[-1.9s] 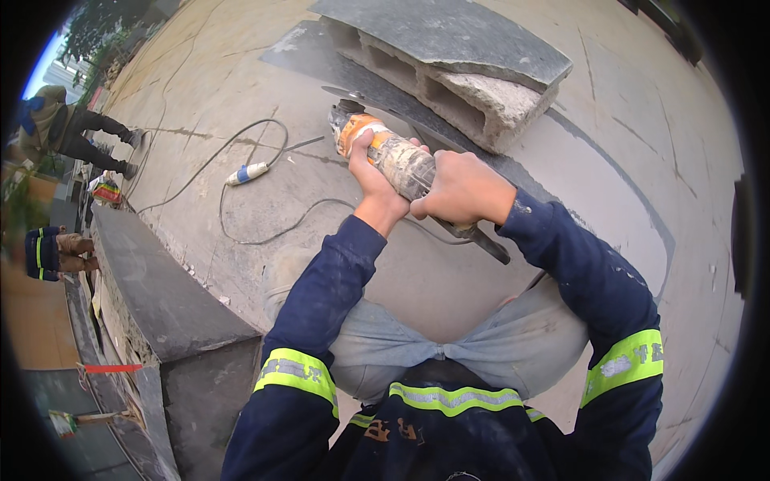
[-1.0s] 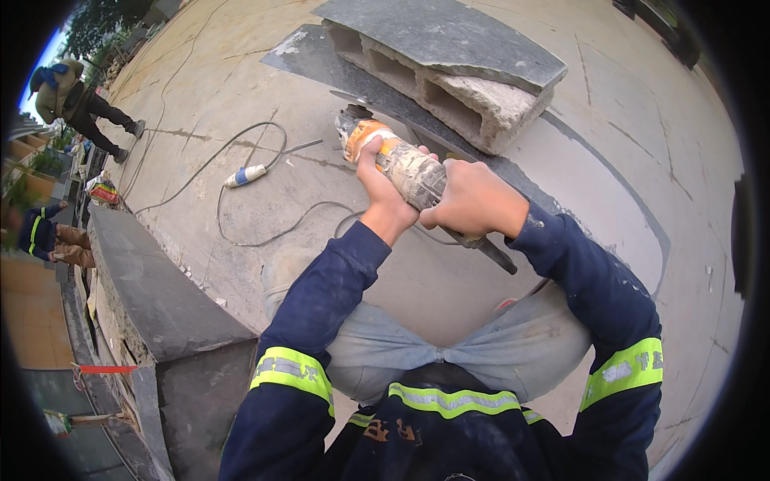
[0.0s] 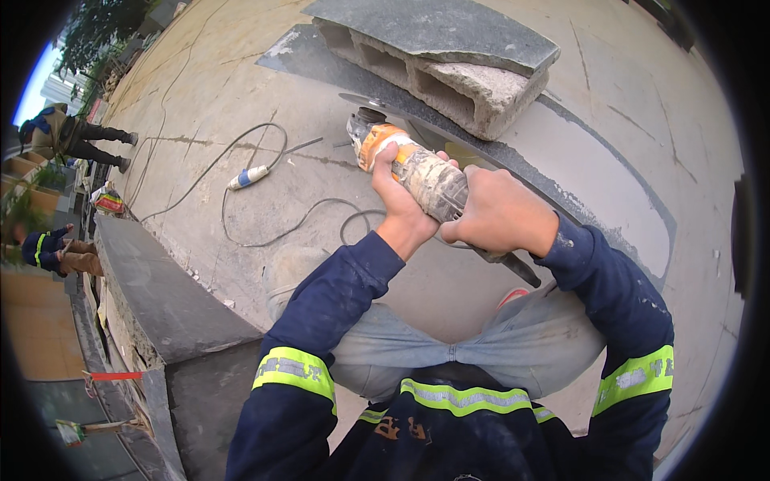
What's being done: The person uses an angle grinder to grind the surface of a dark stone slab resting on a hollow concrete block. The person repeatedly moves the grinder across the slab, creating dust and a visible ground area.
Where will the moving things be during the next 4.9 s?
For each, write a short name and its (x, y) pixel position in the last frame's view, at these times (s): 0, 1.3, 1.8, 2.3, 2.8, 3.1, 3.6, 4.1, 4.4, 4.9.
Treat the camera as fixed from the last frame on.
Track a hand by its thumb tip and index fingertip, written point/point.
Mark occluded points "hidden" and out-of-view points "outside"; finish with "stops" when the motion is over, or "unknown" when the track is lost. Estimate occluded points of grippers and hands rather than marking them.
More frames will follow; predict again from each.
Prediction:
orange and grey angle grinder: (421, 174) (399, 157) (360, 148) (286, 156) (275, 153) (270, 154) (275, 151) (275, 150) (273, 145) (198, 158)
left hand: (387, 142)/(432, 152) (367, 127)/(402, 136) (324, 125)/(353, 123) (239, 130)/(269, 126) (222, 129)/(254, 120) (216, 132)/(249, 123) (222, 128)/(258, 119) (220, 126)/(254, 113) (227, 120)/(254, 108) (135, 125)/(166, 119)
right hand: (450, 230)/(477, 202) (422, 205)/(450, 180) (392, 189)/(407, 157) (428, 80)/(413, 23) (498, 80)/(459, 31) (512, 83)/(467, 35) (518, 87)/(477, 32) (360, 67)/(389, 24) (302, 203)/(325, 146) (273, 220)/(281, 171)

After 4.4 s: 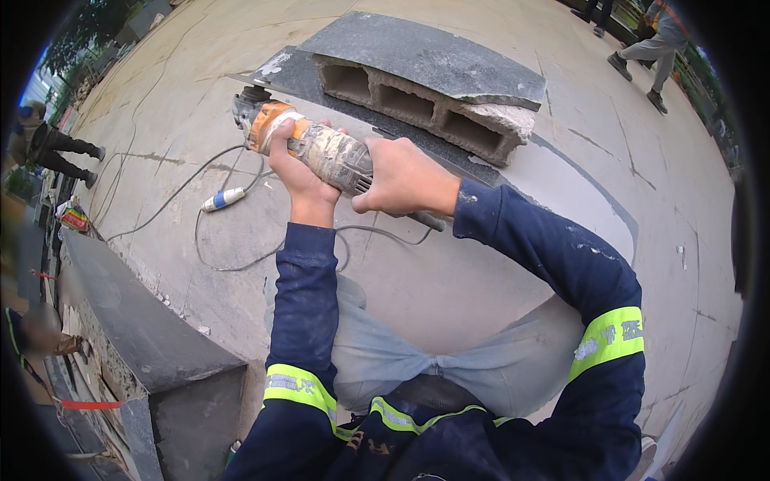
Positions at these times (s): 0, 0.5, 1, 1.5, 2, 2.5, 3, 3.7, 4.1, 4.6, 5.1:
orange and grey angle grinder: (327, 153) (302, 137) (380, 174) (418, 191) (415, 185) (408, 183) (408, 183) (406, 180) (397, 174) (396, 174) (406, 182)
left hand: (287, 120)/(302, 118) (252, 79)/(254, 94) (344, 137)/(345, 138) (389, 163)/(395, 163) (383, 159)/(402, 161) (379, 159)/(393, 160) (378, 159)/(395, 160) (376, 155)/(393, 158) (369, 149)/(382, 152) (367, 149)/(390, 154) (377, 155)/(395, 159)
right hand: (357, 205)/(370, 161) (371, 204)/(359, 169) (417, 222)/(418, 188) (447, 232)/(450, 202) (445, 224)/(451, 196) (437, 222)/(444, 194) (434, 222)/(443, 195) (431, 220)/(440, 196) (425, 212)/(429, 193) (421, 214)/(431, 191) (433, 222)/(439, 197)

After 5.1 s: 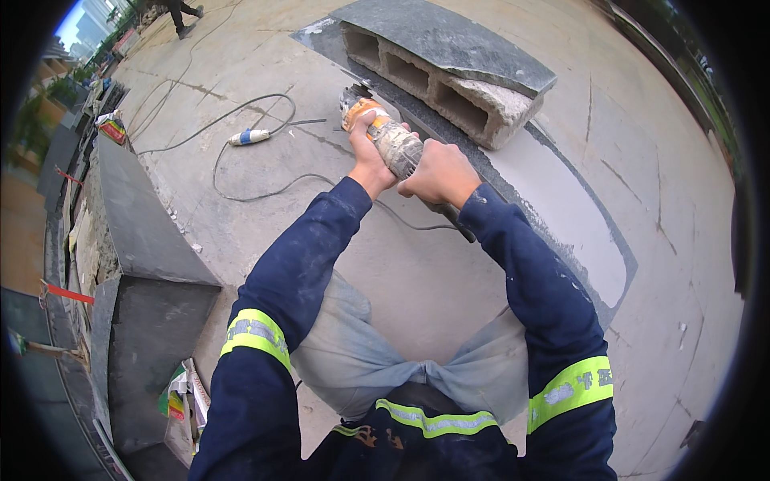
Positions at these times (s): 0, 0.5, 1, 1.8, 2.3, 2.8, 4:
right hand: (407, 191)/(428, 168) (413, 199)/(438, 176) (409, 199)/(435, 177) (402, 176)/(416, 161) (404, 188)/(425, 171) (413, 199)/(434, 180) (414, 204)/(439, 184)

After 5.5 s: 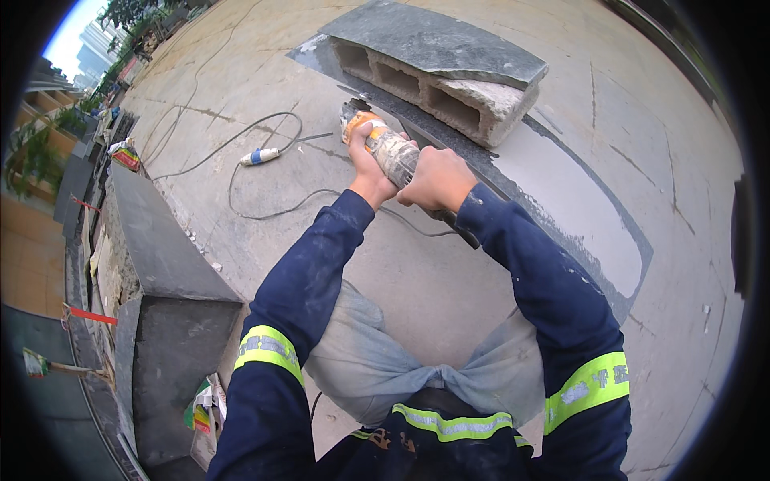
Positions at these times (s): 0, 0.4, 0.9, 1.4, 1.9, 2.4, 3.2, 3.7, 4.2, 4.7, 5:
orange and grey angle grinder: (392, 153) (398, 160) (405, 167) (407, 171) (404, 166) (393, 156) (397, 156) (408, 168) (413, 174) (406, 167) (401, 161)
left hand: (367, 122)/(394, 131) (371, 128)/(400, 137) (378, 133)/(405, 142) (380, 136)/(409, 147) (376, 131)/(407, 142) (366, 124)/(392, 131) (369, 124)/(396, 132) (379, 133)/(408, 142) (383, 138)/(414, 148) (377, 132)/(406, 141) (373, 128)/(401, 137)
right hand: (409, 199)/(425, 179) (412, 210)/(436, 187) (417, 216)/(443, 192) (420, 219)/(445, 196) (415, 215)/(443, 196) (403, 199)/(430, 182) (409, 199)/(432, 181) (421, 216)/(446, 196) (424, 226)/(453, 203) (419, 215)/(441, 197) (411, 207)/(438, 192)

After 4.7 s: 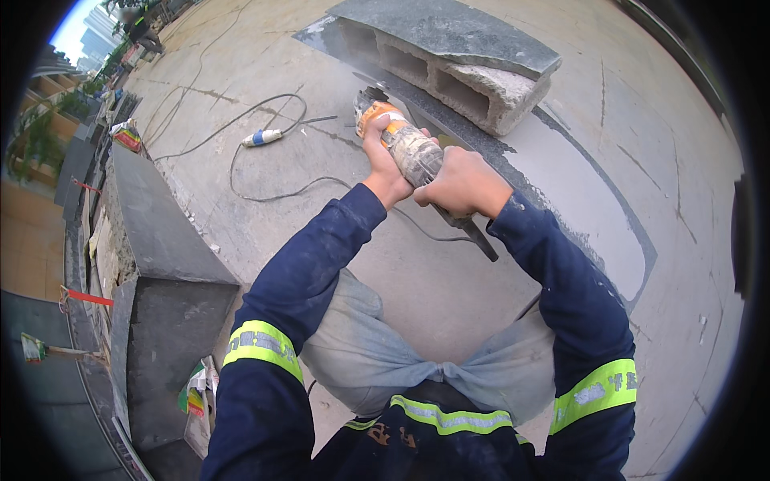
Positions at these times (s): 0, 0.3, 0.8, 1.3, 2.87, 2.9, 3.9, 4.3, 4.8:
orange and grey angle grinder: (411, 150) (406, 144) (396, 131) (398, 133) (417, 159) (417, 159) (399, 134) (406, 142) (421, 156)
left hand: (383, 113)/(412, 124) (379, 109)/(408, 120) (370, 101)/(397, 110) (372, 101)/(401, 112) (388, 122)/(418, 134) (388, 121)/(418, 134) (374, 101)/(402, 112) (380, 107)/(408, 118) (391, 118)/(423, 130)
right hand: (424, 199)/(446, 182) (416, 191)/(444, 177) (405, 174)/(430, 164) (406, 178)/(434, 163) (427, 209)/(454, 191) (428, 208)/(453, 190) (407, 177)/(429, 162) (417, 188)/(444, 172) (431, 207)/(456, 189)

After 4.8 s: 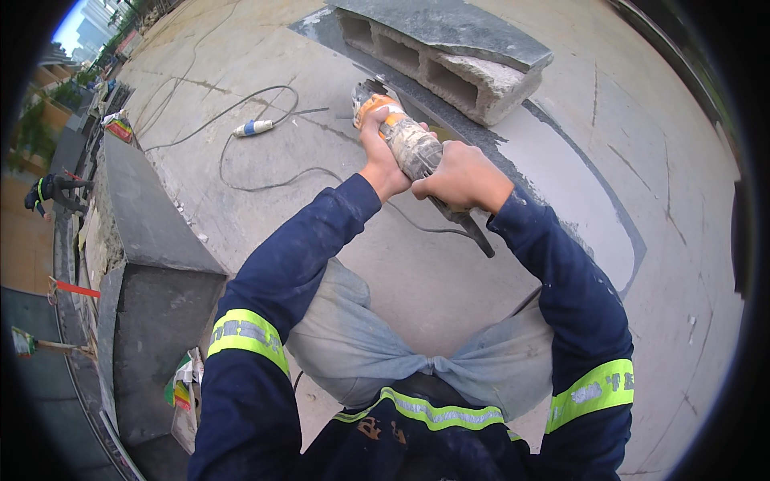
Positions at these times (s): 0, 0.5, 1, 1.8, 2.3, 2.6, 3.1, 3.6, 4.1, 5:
orange and grey angle grinder: (411, 144) (415, 149) (407, 141) (390, 122) (397, 131) (407, 140) (414, 146) (419, 153) (423, 158) (413, 146)
left hand: (383, 107)/(414, 120) (388, 110)/(418, 125) (381, 104)/(410, 117) (368, 91)/(394, 104) (372, 97)/(403, 111) (381, 103)/(410, 117) (387, 107)/(418, 123) (392, 113)/(422, 127) (395, 116)/(424, 130) (385, 107)/(416, 121)
right hand: (420, 193)/(446, 178) (422, 199)/(450, 184) (415, 189)/(442, 178) (397, 166)/(419, 150) (404, 175)/(428, 161) (417, 186)/(438, 171) (424, 197)/(448, 179) (429, 203)/(455, 186) (433, 211)/(463, 195) (423, 193)/(450, 179)

